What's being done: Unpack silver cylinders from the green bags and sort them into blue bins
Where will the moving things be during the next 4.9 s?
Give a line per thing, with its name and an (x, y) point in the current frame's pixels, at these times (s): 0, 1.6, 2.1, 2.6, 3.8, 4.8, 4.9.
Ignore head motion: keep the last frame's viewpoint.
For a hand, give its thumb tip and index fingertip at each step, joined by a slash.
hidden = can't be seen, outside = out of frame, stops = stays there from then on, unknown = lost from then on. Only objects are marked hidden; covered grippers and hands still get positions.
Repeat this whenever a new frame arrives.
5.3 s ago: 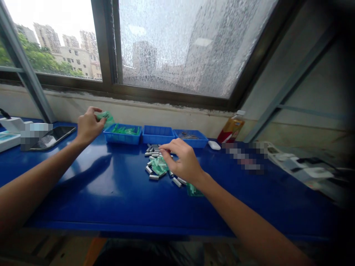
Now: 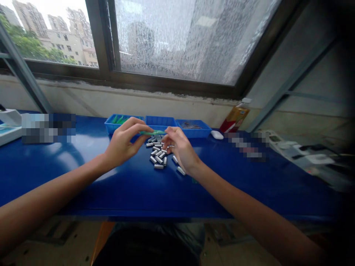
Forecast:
green plastic bag: (154, 134) (110, 109) (111, 109) hidden hidden hidden hidden
green plastic bag: (200, 173) (200, 173) (200, 173) (186, 152) (163, 141) (164, 138) (160, 147)
left hand: (147, 135)/(151, 133) (111, 111)/(108, 110) (109, 110)/(107, 108) (128, 120)/(124, 117) (156, 143)/(156, 147) (153, 134)/(157, 145) (156, 136)/(160, 148)

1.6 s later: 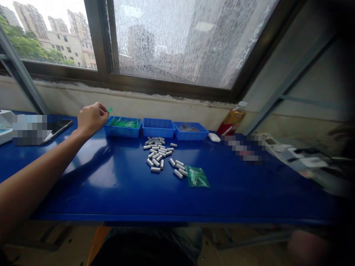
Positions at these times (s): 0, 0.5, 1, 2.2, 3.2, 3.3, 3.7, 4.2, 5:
green plastic bag: (197, 177) (197, 177) (184, 154) (161, 144) (162, 140) (158, 149) (155, 145) (154, 145) (111, 114)
left hand: (110, 113)/(107, 112) (108, 112)/(106, 109) (126, 122)/(123, 119) (154, 145)/(154, 150) (151, 136)/(155, 147) (154, 139)/(158, 151) (154, 148)/(154, 150) (154, 138)/(156, 146) (115, 116)/(106, 120)

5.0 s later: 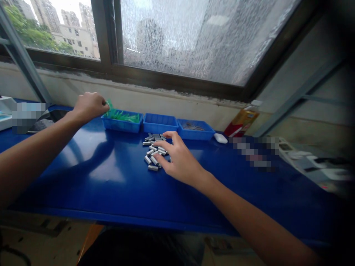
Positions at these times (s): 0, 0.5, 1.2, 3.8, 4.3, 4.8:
green plastic bag: (109, 106) (116, 113) hidden hidden hidden hidden
left hand: (113, 108)/(104, 112) (119, 114)/(109, 111) (142, 159)/(153, 160) (155, 156)/(155, 157) (152, 139)/(146, 153) (151, 142)/(145, 154)

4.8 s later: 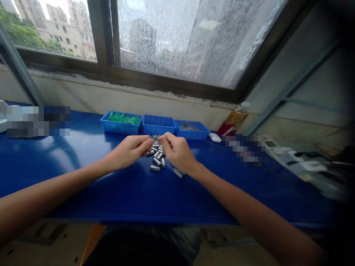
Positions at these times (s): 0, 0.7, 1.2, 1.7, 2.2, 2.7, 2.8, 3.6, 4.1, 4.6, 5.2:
blue bin of green bags: (121, 123) (121, 123) (121, 121) (118, 129) stops
blue plastic bin: (159, 125) (159, 125) (159, 126) (161, 133) (161, 134) (160, 130) stops
blue bin of gray pieces: (191, 130) (191, 130) (201, 128) (207, 134) (208, 136) (204, 133) stops
silver cylinder: hidden (154, 159) (141, 132) (142, 140) (139, 136) (145, 138) (151, 146) (152, 145) (153, 147) (157, 146) hidden
left hand: (154, 143)/(149, 155) (154, 159)/(154, 159) (141, 131)/(140, 131) (141, 140)/(139, 140) (136, 136)/(137, 137) (145, 139)/(145, 140) (149, 145)/(149, 146) (151, 143)/(149, 149) (151, 142)/(145, 153) (153, 146)/(153, 146) (140, 160)/(142, 160)
right hand: (161, 137)/(161, 143) (168, 129)/(171, 122) (169, 131)/(171, 131) (173, 137)/(175, 140) (173, 139)/(176, 141) (175, 137)/(177, 126) (174, 138)/(176, 128) (156, 152)/(157, 146) (156, 151)/(155, 150) (157, 150)/(156, 147) (178, 133)/(177, 136)

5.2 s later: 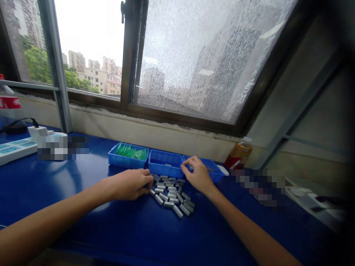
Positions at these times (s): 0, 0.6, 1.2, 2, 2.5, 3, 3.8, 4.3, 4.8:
silver cylinder: (152, 192) (160, 179) (163, 176) hidden hidden hidden hidden hidden hidden
silver cylinder: hidden hidden hidden (150, 181) (147, 183) (160, 181) (173, 165) hidden hidden
silver cylinder: hidden hidden hidden hidden hidden hidden hidden (158, 199) (158, 179)
left hand: (146, 191)/(148, 191) (160, 173)/(156, 181) (159, 175)/(158, 180) (146, 184)/(150, 179) (148, 187)/(150, 183) (158, 178)/(161, 166) (160, 193)/(161, 187) (155, 200)/(159, 195) (156, 179)/(156, 180)
right hand: (183, 165)/(183, 167) (163, 186)/(163, 181) (164, 183)/(165, 174) (181, 164)/(183, 167) (172, 173)/(171, 170) (163, 184)/(162, 182) (175, 169)/(176, 168) (181, 165)/(180, 167) (161, 186)/(159, 180)

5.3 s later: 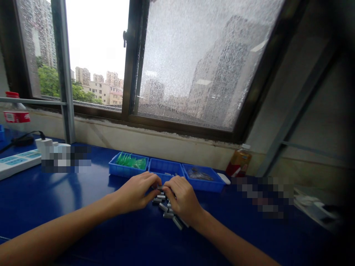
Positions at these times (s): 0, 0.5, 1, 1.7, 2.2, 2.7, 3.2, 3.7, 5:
silver cylinder: hidden hidden (156, 200) (160, 188) (160, 185) (179, 173) hidden hidden hidden
silver cylinder: hidden hidden hidden hidden hidden hidden (146, 186) (158, 190) hidden
left hand: (159, 191)/(159, 188) (158, 187)/(156, 190) (152, 200)/(152, 198) (159, 188)/(155, 192) (157, 186)/(158, 188) (148, 189)/(155, 183) (145, 187)/(142, 186) (157, 184)/(153, 197) (150, 192)/(150, 192)
right hand: (165, 187)/(165, 191) (166, 187)/(164, 186) (179, 174)/(180, 173) (163, 192)/(162, 193) (162, 193)/(161, 187) (181, 173)/(181, 173) (176, 177)/(176, 177) (161, 195)/(159, 192) (180, 174)/(182, 176)

